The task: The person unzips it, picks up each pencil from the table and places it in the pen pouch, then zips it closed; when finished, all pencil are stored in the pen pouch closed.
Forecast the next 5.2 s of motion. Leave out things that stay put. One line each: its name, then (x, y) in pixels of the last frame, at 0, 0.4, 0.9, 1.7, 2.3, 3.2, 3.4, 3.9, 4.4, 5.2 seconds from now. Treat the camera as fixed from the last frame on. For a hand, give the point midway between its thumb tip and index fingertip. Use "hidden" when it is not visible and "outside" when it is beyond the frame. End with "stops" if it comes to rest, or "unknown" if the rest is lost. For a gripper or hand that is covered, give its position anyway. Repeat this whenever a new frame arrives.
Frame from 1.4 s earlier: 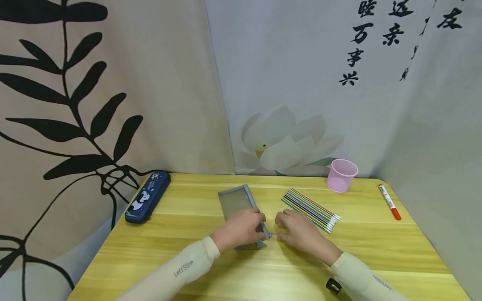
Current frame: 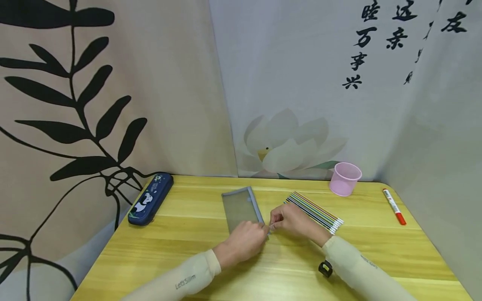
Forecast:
gray mesh zipper pouch: (246, 217) (252, 220) (256, 227) (254, 226) (253, 225) (256, 237) (254, 238) (253, 239) (252, 239) (256, 234)
left hand: (260, 234) (263, 240) (262, 250) (259, 249) (258, 242) (266, 240) (263, 229) (263, 227) (247, 225) (239, 216)
right hand: (268, 227) (267, 214) (266, 200) (264, 196) (267, 213) (265, 223) (263, 224) (262, 226) (264, 229) (272, 228)

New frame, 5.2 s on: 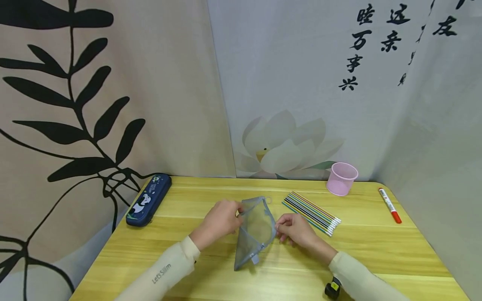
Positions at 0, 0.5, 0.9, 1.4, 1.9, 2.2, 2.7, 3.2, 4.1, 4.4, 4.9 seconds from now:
left hand: (238, 216) (233, 214) (242, 211) stops
right hand: (271, 227) (271, 225) (265, 220) (278, 210) (301, 195) (312, 200) stops

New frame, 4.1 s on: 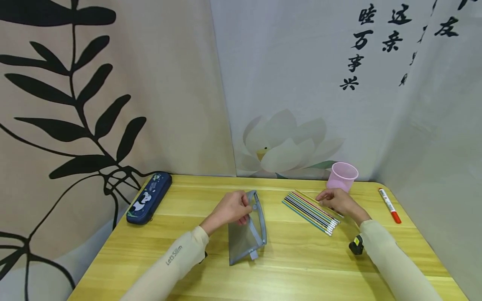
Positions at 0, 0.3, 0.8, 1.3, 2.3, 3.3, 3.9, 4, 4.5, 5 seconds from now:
yellow pencil: (319, 204) (320, 204) (321, 204) (318, 198) (274, 224) hidden hidden hidden hidden hidden
right hand: (314, 202) (314, 203) (315, 203) (313, 196) (268, 222) (253, 219) (269, 208) (274, 205) (304, 190) (312, 196)

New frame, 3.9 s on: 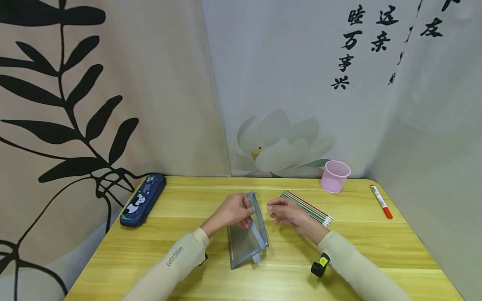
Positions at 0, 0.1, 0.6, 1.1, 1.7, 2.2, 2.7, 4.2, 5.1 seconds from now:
red pencil: (310, 205) (310, 205) (310, 205) (310, 205) (310, 205) (309, 204) (311, 204) (312, 198) (268, 218)
right hand: (264, 207) (269, 203) (298, 188) (306, 194) (305, 201) (304, 201) (305, 201) (303, 195) (261, 214)

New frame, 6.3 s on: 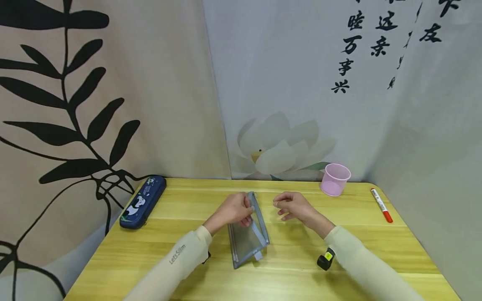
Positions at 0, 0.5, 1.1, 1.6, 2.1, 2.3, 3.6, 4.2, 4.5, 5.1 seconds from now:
yellow pencil: (308, 208) (308, 208) (308, 208) (308, 208) (310, 208) (310, 208) (312, 209) (299, 214) (283, 221) (267, 221)
right hand: (270, 203) (288, 199) (298, 201) (298, 203) (298, 203) (299, 202) (300, 203) (285, 206) (270, 212) (256, 210)

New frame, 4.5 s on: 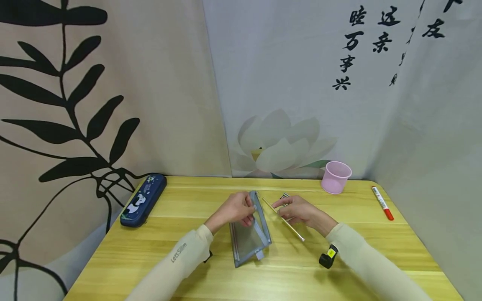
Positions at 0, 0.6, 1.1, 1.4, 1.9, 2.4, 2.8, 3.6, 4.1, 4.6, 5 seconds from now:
yellow pencil: (283, 219) (267, 220) hidden hidden hidden hidden hidden hidden hidden hidden hidden
right hand: (271, 210) (256, 208) (251, 209) (253, 209) (271, 203) (288, 201) (299, 199) (300, 203) stops

